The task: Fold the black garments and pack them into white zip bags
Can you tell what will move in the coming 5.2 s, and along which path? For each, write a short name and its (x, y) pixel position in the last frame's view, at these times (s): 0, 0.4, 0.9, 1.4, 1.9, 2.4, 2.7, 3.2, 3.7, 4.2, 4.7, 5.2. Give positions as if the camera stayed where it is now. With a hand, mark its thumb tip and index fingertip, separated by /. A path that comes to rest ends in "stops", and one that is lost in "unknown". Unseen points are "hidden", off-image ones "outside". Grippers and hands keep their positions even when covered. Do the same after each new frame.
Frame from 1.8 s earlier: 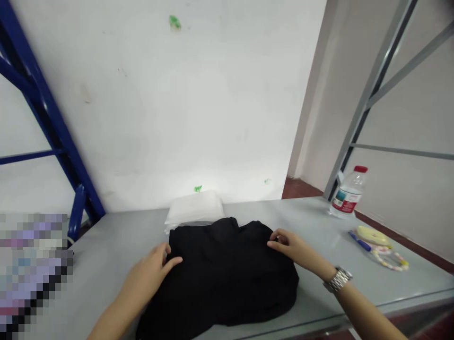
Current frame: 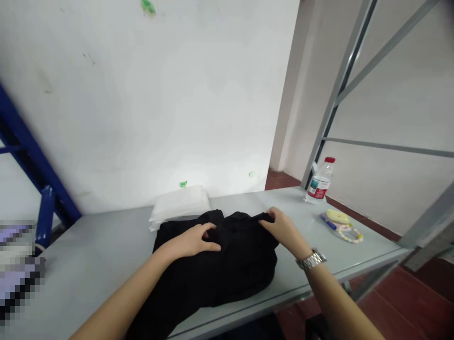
black garment: (227, 236) (217, 242) (214, 248) (210, 246) (213, 240) (212, 237) (208, 235) (211, 229) (200, 226) (200, 232) (224, 194) (204, 217)
left hand: (221, 248)/(218, 231) (214, 251)/(221, 249) (194, 262)/(187, 255) (180, 257)/(185, 241) (196, 231)/(198, 235) (202, 248)/(203, 239) (204, 244)/(204, 228) (202, 237)/(203, 226) (197, 231)/(200, 226) (187, 224)/(189, 218) (177, 214)/(177, 212) (169, 214)/(172, 216)
right hand: (262, 220)/(267, 221) (225, 234)/(224, 241) (234, 243)/(242, 242) (244, 234)/(238, 224) (230, 235)/(236, 230) (233, 235)/(237, 231) (225, 234)/(221, 228) (218, 237)/(220, 224) (205, 246)/(198, 228) (200, 244)/(202, 233) (224, 190)/(228, 186) (210, 206)/(205, 206)

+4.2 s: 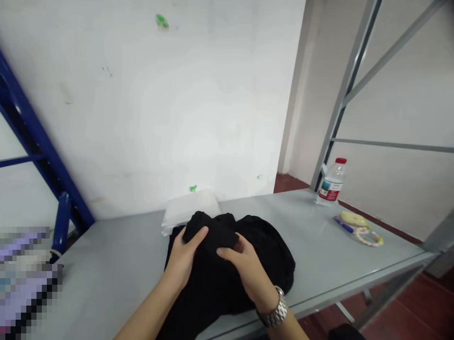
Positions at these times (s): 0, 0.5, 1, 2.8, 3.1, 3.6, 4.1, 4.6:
black garment: (214, 236) (236, 196) (217, 220) (238, 201) (243, 205) stops
black garment: hidden (223, 264) (223, 264) (223, 264) (222, 262) (220, 258) (222, 244) (235, 256)
white zip bag: (190, 205) (190, 205) (192, 207) (232, 202) (236, 203) stops
left hand: (205, 227)/(205, 221) (190, 217)/(190, 216) (182, 217)/(184, 220) unknown
right hand: (219, 248)/(219, 236) (239, 193)/(241, 189) (224, 209)/(218, 210) (232, 190)/(228, 188) (240, 281)/(227, 254) (256, 238)/(259, 236) (260, 224)/(259, 222) (282, 236)/(277, 234)

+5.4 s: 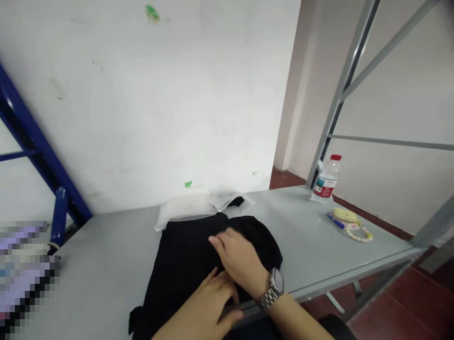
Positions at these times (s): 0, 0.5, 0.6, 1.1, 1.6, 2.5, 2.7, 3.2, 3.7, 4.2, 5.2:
black garment: (216, 260) (226, 243) (227, 243) (208, 211) (216, 224) (214, 224) (209, 220) (219, 203) (204, 215) (201, 225) (210, 205)
white zip bag: (184, 208) (184, 208) (184, 208) (184, 208) (184, 208) (184, 208) (184, 208) (185, 207) (176, 210) (178, 210) (212, 204)
left hand: (240, 311)/(240, 306) (223, 248)/(217, 243) (223, 250)/(218, 245) (210, 199)/(212, 196) (204, 215)/(209, 212) (203, 214)/(213, 218) (203, 216)/(207, 215) (186, 214)/(186, 214) (184, 214)/(185, 218) (181, 212)/(181, 218) (215, 234)/(219, 239)
right hand: (218, 237)/(221, 244) (235, 249)/(237, 236) (237, 251)/(245, 240) (218, 189)/(215, 189) (220, 212)/(216, 207) (217, 216)/(213, 212) (219, 211)/(212, 206) (222, 207)/(223, 202) (215, 210)/(212, 209) (208, 218)/(208, 222) (218, 200)/(219, 190)

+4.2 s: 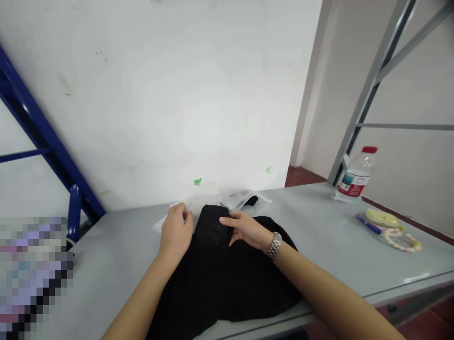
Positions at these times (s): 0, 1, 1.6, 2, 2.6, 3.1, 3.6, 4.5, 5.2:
black garment: (212, 228) (221, 205) (239, 189) stops
black garment: (223, 281) (223, 281) (223, 281) (211, 279) (227, 263) (228, 244) (235, 262) (253, 255) (201, 233)
white zip bag: (186, 212) (223, 205) (231, 192) (237, 197) stops
left hand: (189, 212)/(189, 219) (228, 239)/(232, 244) (222, 250)/(234, 233) unknown
right hand: (220, 220)/(219, 224) (230, 200)/(231, 189) (237, 186)/(236, 185) (290, 304)/(278, 295) (286, 255)/(287, 254) (267, 226)/(264, 218) (301, 248)/(293, 248) (292, 231)/(295, 236) (195, 290)/(198, 283)

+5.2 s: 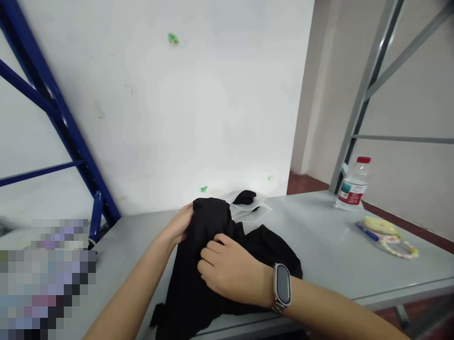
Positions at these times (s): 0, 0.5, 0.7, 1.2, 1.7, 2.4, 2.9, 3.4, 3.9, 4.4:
black garment: (210, 227) (213, 232) (221, 228) (221, 223) (215, 217) (221, 216) (214, 226) (215, 228) (217, 230) (217, 219)
white zip bag: (193, 213) (193, 213) (193, 213) (193, 213) (193, 213) (193, 214) (188, 218) (196, 219) (196, 221) (213, 218)
left hand: (205, 207)/(208, 204) (201, 211)/(214, 216) (209, 216)/(220, 222) (216, 227)/(215, 216) (213, 219)/(208, 214) (198, 225)/(197, 226) (199, 223)/(198, 227) (207, 230)/(210, 232) (204, 219)/(206, 225) (235, 247)/(240, 249)
right hand: (204, 276)/(206, 272) (219, 233)/(214, 227) (225, 222)/(222, 220) (226, 223)/(223, 217) (232, 211)/(222, 208) (230, 216)/(230, 212) (223, 223)/(221, 224) unknown

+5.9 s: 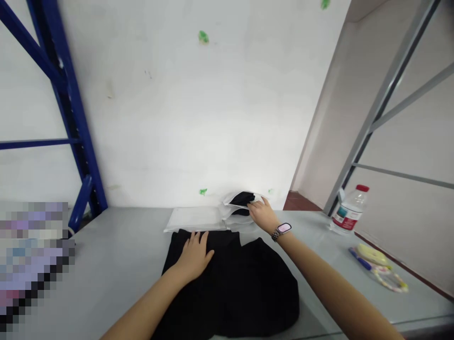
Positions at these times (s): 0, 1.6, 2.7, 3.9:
black garment: (231, 283) (231, 283) (228, 285) (238, 263)
left hand: (212, 250)/(207, 232) outside/(188, 317) (164, 269)/(164, 278) (176, 257)/(176, 259)
right hand: (249, 210)/(246, 208) (268, 334)/(267, 316) (278, 267)/(274, 272) (284, 248)/(281, 248)

